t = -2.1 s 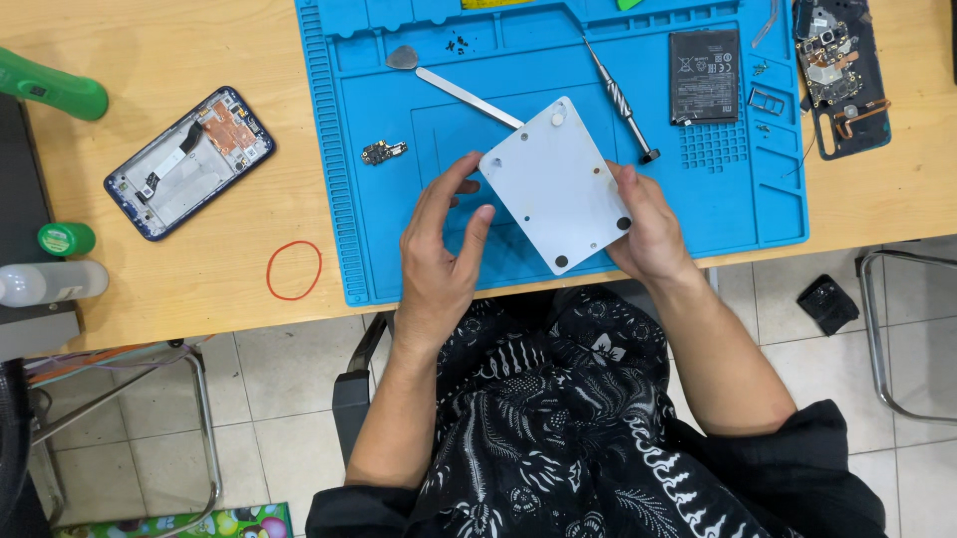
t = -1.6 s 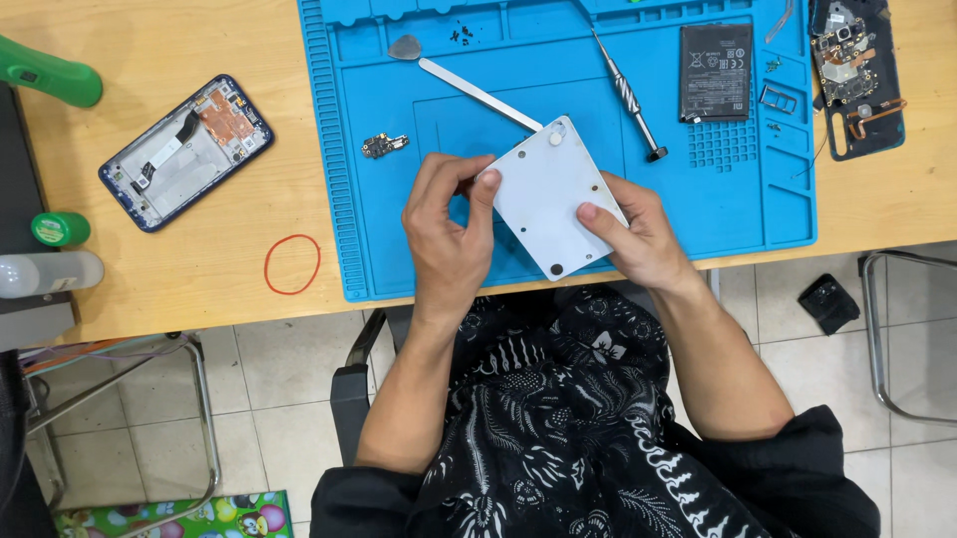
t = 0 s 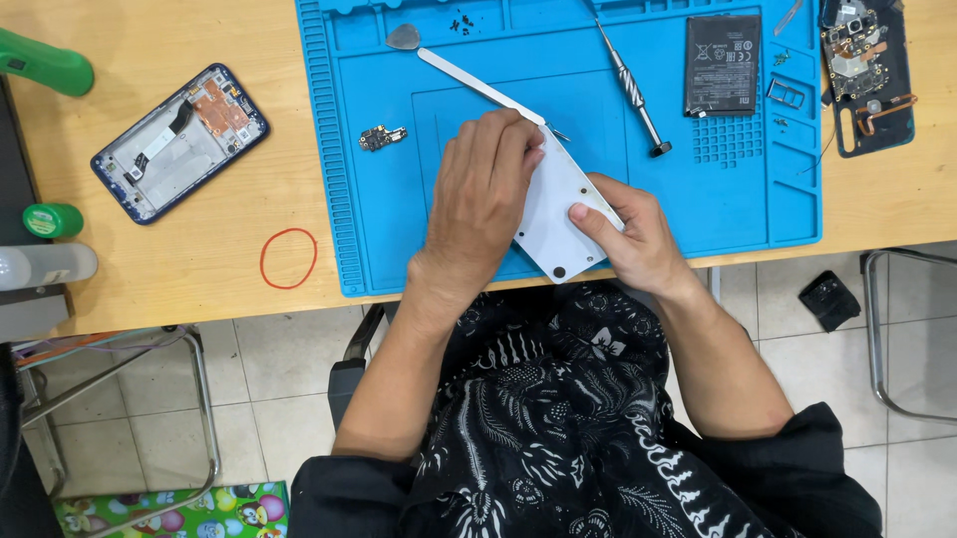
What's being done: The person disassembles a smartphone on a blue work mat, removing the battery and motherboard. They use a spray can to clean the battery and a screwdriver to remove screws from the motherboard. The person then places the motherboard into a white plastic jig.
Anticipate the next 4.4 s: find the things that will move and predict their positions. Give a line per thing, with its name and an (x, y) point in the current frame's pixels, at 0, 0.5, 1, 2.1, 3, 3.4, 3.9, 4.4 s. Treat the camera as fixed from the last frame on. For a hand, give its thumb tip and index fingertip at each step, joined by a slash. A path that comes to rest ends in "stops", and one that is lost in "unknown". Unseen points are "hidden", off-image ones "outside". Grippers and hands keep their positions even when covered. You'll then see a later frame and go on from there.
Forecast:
left hand: (542, 153)/(537, 148) (534, 167)/(534, 167) (531, 166)/(531, 165) (516, 170)/(520, 169) (522, 163)/(523, 163) (494, 150)/(508, 131) (506, 184)/(514, 147) (519, 281)/(487, 183)
right hand: (574, 215)/(561, 219) (572, 218)/(554, 215) (569, 220)/(550, 215) (579, 202)/(567, 208) (578, 204)/(567, 211) (584, 208)/(569, 200) (582, 232)/(569, 202) (558, 220)/(520, 222)

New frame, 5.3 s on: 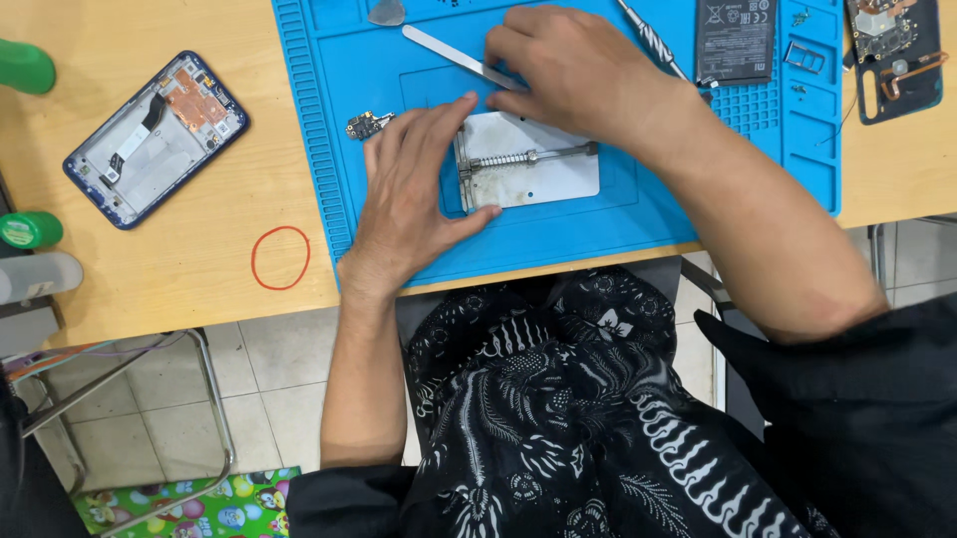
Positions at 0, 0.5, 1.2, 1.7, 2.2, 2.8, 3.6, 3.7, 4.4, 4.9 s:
white metal circuit board jig: (528, 158) (528, 158) (528, 158) (528, 158) (528, 158) (519, 150) (570, 243) (570, 245) (581, 241) (567, 260)
silver tweezers: (481, 69) (499, 55) (525, 33) stops
left hand: (502, 221)/(472, 112) (501, 216)/(470, 109) (498, 226)/(461, 104) (485, 213)/(460, 151) (482, 207)/(448, 123) (518, 213)/(463, 99) (543, 197)/(543, 199) (545, 200)/(539, 201) (520, 209)/(525, 209) (567, 211)/(568, 210)

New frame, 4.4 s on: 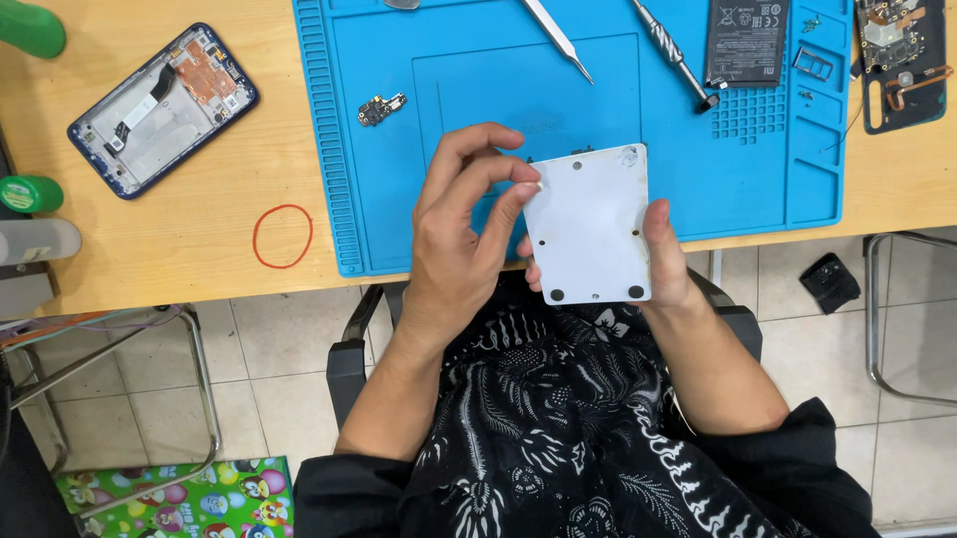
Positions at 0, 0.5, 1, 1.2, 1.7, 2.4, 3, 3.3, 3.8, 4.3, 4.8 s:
white metal circuit board jig: (588, 224) (571, 246) (572, 243) (583, 260) (582, 278) (573, 282) (553, 170) (531, 142) (535, 143) stops
left hand: (530, 186)/(534, 187) (576, 191)/(578, 190) (584, 189)/(580, 178) (586, 221)/(592, 190) (566, 255)/(583, 227) (562, 293)/(562, 274) (477, 236)/(446, 174) (459, 210)/(444, 181) (476, 216)/(467, 173) (485, 214)/(486, 178) (477, 220)/(467, 186)
right hand: (669, 216)/(538, 203) (624, 230)/(551, 196) (632, 224)/(560, 202) (616, 256)/(552, 274) (603, 279)/(544, 299) (599, 312)/(542, 303) (536, 242)/(522, 149) (510, 217)/(496, 133) (599, 175)/(598, 132) (574, 172)/(575, 146) (580, 179)/(580, 171)

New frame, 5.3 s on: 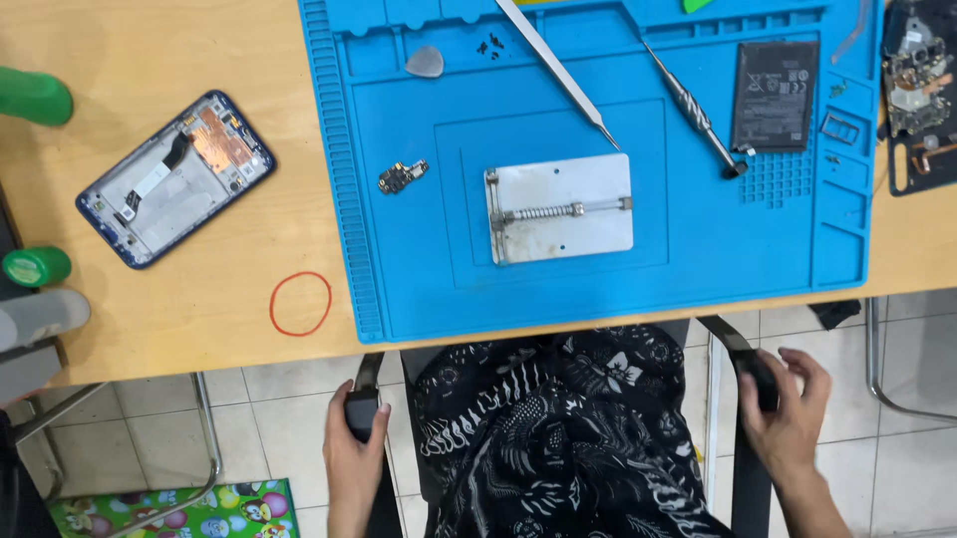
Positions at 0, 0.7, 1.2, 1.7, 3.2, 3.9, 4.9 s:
small black circuit board: (401, 176) (401, 176) (401, 176) (401, 176) (490, 188) (509, 183) (508, 192)
chair with black armrests: (546, 351) (534, 396) (545, 354) (537, 336) (522, 346) stops
left hand: (384, 413)/(353, 390) (356, 400)/(359, 430) (342, 400)/(359, 433) (361, 394)/(341, 386) (499, 194)/(478, 180) (492, 191)/(488, 194) (485, 203)/(482, 205)
right hand: (753, 384)/(765, 364) (718, 386)/(732, 394) (716, 384)/(732, 387) (716, 380)/(732, 375) (499, 247)/(484, 177) (510, 233)/(513, 178) (511, 243)/(511, 183)

